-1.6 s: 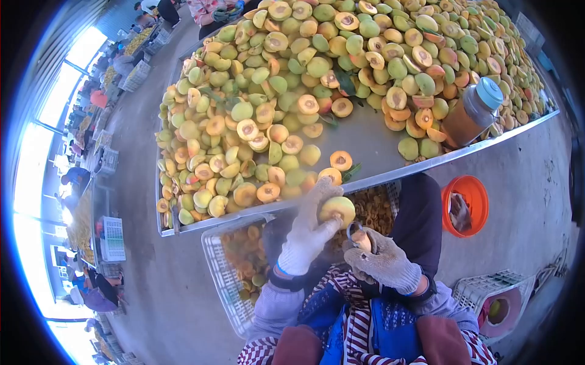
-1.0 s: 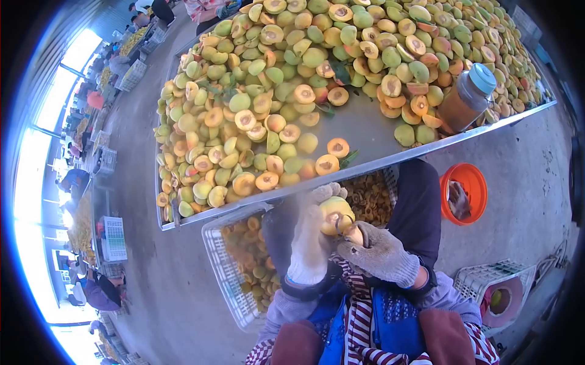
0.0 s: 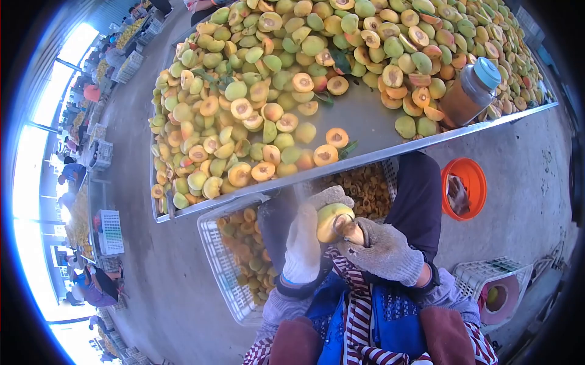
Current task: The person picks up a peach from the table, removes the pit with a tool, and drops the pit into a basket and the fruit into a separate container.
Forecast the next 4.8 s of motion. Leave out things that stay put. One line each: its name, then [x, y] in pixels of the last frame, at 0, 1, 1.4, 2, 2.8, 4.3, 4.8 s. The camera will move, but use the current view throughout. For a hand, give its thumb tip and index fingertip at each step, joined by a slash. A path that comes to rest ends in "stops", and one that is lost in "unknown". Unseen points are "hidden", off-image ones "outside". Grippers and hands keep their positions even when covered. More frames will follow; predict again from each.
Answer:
pitting tool with metal loop: [349, 230] [353, 239] [357, 232] [366, 234] hidden [353, 229] [360, 219]
pale green peach half: [334, 222] [345, 227] [347, 215] [366, 219] [356, 229] hidden hidden
orange peach half: [325, 155] [325, 155] [325, 155] [325, 155] [325, 155] [324, 154] [349, 193]
left hand: [304, 204]/[335, 192] [356, 192]/[363, 200] [349, 206]/[355, 195] [370, 203]/[370, 188] [374, 217]/[379, 205] [322, 155]/[310, 140] [356, 194]/[351, 173]
right hand: [339, 249]/[344, 230] [346, 253]/[343, 261] [346, 245]/[346, 252] [364, 244]/[350, 251] [373, 254]/[353, 257] [345, 250]/[347, 257] [348, 230]/[348, 226]

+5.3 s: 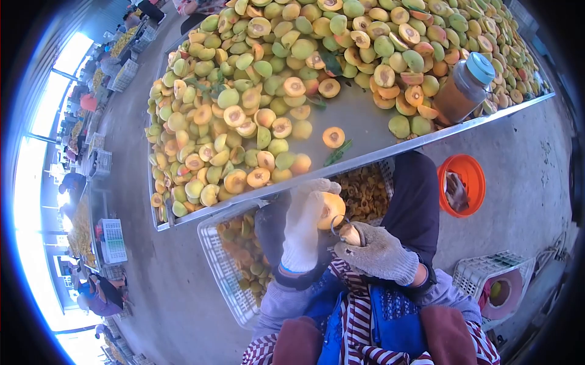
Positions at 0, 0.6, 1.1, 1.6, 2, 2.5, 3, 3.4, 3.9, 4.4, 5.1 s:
pitting tool with metal loop: [346, 232] [353, 240] [356, 240] [358, 240] [366, 218] [376, 201] [370, 222] [385, 231] [374, 263] [354, 244] [355, 222]
orange peach half: [330, 210] [347, 222] [313, 219] [284, 215] hidden hidden hidden hidden hidden hidden hidden
orange peach half: [334, 137] [334, 137] [334, 137] [334, 137] [338, 133] [360, 179] [371, 203] [358, 205] [342, 207] hidden hidden
green-skinned peach half: [284, 161] [284, 161] [284, 161] [284, 161] [284, 161] [284, 161] [284, 161] [284, 161] [284, 161] [286, 159] [343, 205]
left hand: [318, 193]/[327, 187] [333, 203]/[354, 199] [373, 235]/[374, 216] [278, 196]/[284, 200] [341, 133]/[326, 120] [357, 157]/[361, 160] [350, 179]/[375, 185] [393, 197]/[393, 199] [313, 171]/[351, 185] [292, 161]/[281, 142] [322, 187]/[344, 177]
right hand: [336, 249]/[339, 240] [340, 255]/[337, 257] [363, 260]/[346, 263] [360, 267]/[357, 270] [362, 238]/[359, 245] [365, 215]/[364, 219] [360, 236]/[360, 239] [381, 246]/[370, 252] [385, 279]/[360, 281] [358, 262]/[349, 266] [343, 241]/[344, 233]

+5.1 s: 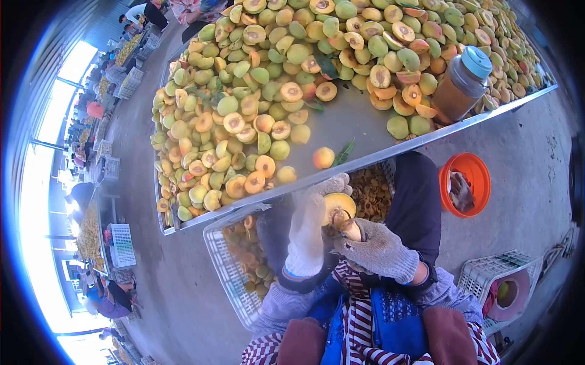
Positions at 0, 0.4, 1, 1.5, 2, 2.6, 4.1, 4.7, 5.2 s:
pitting tool with metal loop: [347, 226] [351, 239] [361, 250] [367, 257] [356, 269] [345, 237] [361, 244] [362, 262] [344, 252]
green-skinned peach half: [337, 209] [344, 222] hidden hidden [351, 238] hidden hidden hidden hidden
red-blushed yellow peach half: [324, 158] [324, 158] [324, 158] [324, 158] [324, 158] [323, 158] [360, 227] [361, 243] hidden
left hand: [309, 192]/[334, 181] [322, 216]/[339, 195] [357, 216]/[363, 211] [361, 239]/[366, 221] [336, 197]/[370, 217] [326, 168]/[315, 158] [351, 209]/[365, 205] [350, 221]/[374, 222] [255, 205]/[249, 196]
right hand: [335, 245]/[337, 237] [337, 250]/[341, 257] [352, 270]/[347, 276] [361, 272]/[348, 275] [363, 278]/[340, 276] [341, 255]/[337, 252] [355, 264]/[345, 267] [372, 287]/[350, 283] [346, 277]/[349, 278]

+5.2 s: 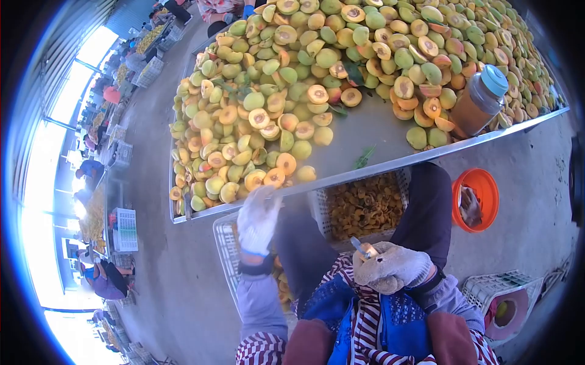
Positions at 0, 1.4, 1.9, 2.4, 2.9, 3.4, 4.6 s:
pitting tool with metal loop: [364, 248] [357, 246] [361, 253] [346, 248] [347, 239] [360, 229] [368, 238]
orange peach half: [286, 163] [353, 227] [288, 224] hidden hidden hidden hidden
orange peach half: [274, 178] [274, 178] [274, 178] [279, 175] [305, 171] [354, 215] [368, 220]
left hand: [277, 198]/[272, 189] [337, 208]/[356, 205] [273, 208]/[279, 203] [289, 178]/[272, 174] [306, 170]/[298, 161] [340, 202]/[348, 195] [367, 207]/[369, 200]
right hand: [364, 272]/[366, 274] [344, 260]/[345, 268] [363, 275]/[352, 277] [339, 268]/[343, 272] [340, 255]/[339, 255] [346, 243]/[352, 237] [357, 257]/[349, 260]

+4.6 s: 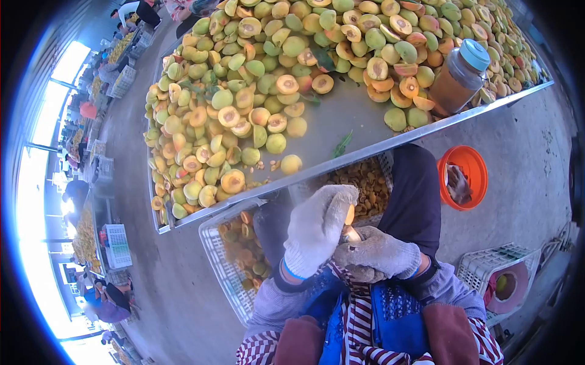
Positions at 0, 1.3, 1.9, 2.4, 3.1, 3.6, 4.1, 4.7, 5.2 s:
pitting tool with metal loop: [351, 234] [339, 232] [346, 218] [347, 225] [347, 229] [350, 242] [355, 253] [350, 258] [328, 230]
yellow peach half: [291, 164] [296, 156] [332, 199] [335, 209] [338, 212] [342, 223] [316, 225] [288, 226] [293, 228]
left hand: [346, 201]/[348, 192] [305, 158]/[285, 150] [311, 181]/[334, 177] [312, 195]/[328, 178] [319, 200]/[339, 186] [332, 221]/[343, 205] [342, 242]/[355, 221] [260, 189]/[295, 202] [267, 211]/[286, 203]
right hand: [341, 254]/[334, 258] [341, 253]/[336, 258] [335, 234]/[335, 228] [333, 241]/[336, 231] [336, 244]/[335, 251] [342, 262]/[339, 269] [356, 273]/[343, 271] [364, 274]/[351, 278] [313, 249]/[313, 237]

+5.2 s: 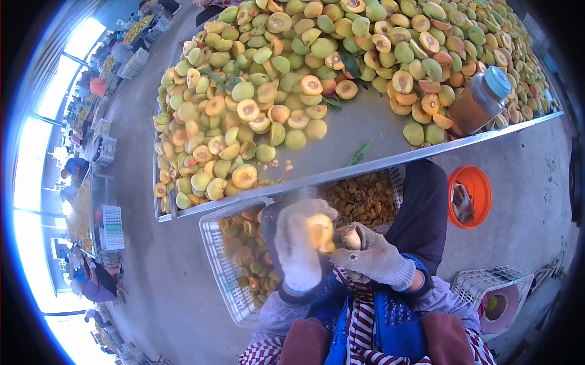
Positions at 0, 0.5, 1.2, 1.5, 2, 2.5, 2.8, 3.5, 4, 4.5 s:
pitting tool with metal loop: [348, 236] [354, 238] [354, 242] [354, 239] [349, 227] [429, 172] [424, 166] [423, 168] [414, 182] [365, 245]
yellow peach half: [319, 232] [330, 235] [325, 240] [298, 247] hidden hidden hidden hidden hidden hidden
orange peach half with pit: [311, 86] [311, 86] [311, 86] [311, 86] [311, 86] [310, 83] [317, 89] [331, 138] stops
round green peach half: [243, 91] [243, 91] [243, 91] [243, 91] [243, 91] [243, 91] [243, 91] [243, 92] [303, 124] [303, 124]
yellow-orange peach half: hidden hidden hidden hidden hidden hidden hidden [302, 166] [299, 169] [340, 222]
left hand: [295, 212]/[313, 206] [308, 224]/[319, 206] [304, 225]/[313, 208] [275, 227]/[289, 216] [253, 204]/[240, 187] [316, 102]/[306, 79] [323, 100]/[316, 83] [274, 110]/[259, 90] [286, 155]/[282, 140] [333, 222]/[337, 193]
right hand: [333, 255]/[331, 243] [333, 260]/[338, 242] [332, 267]/[339, 236] [336, 266]/[339, 247] [337, 244]/[338, 234] [420, 177]/[418, 180] [415, 173]/[414, 174] [414, 175]/[415, 176] [408, 194]/[408, 189] [356, 270]/[359, 247]

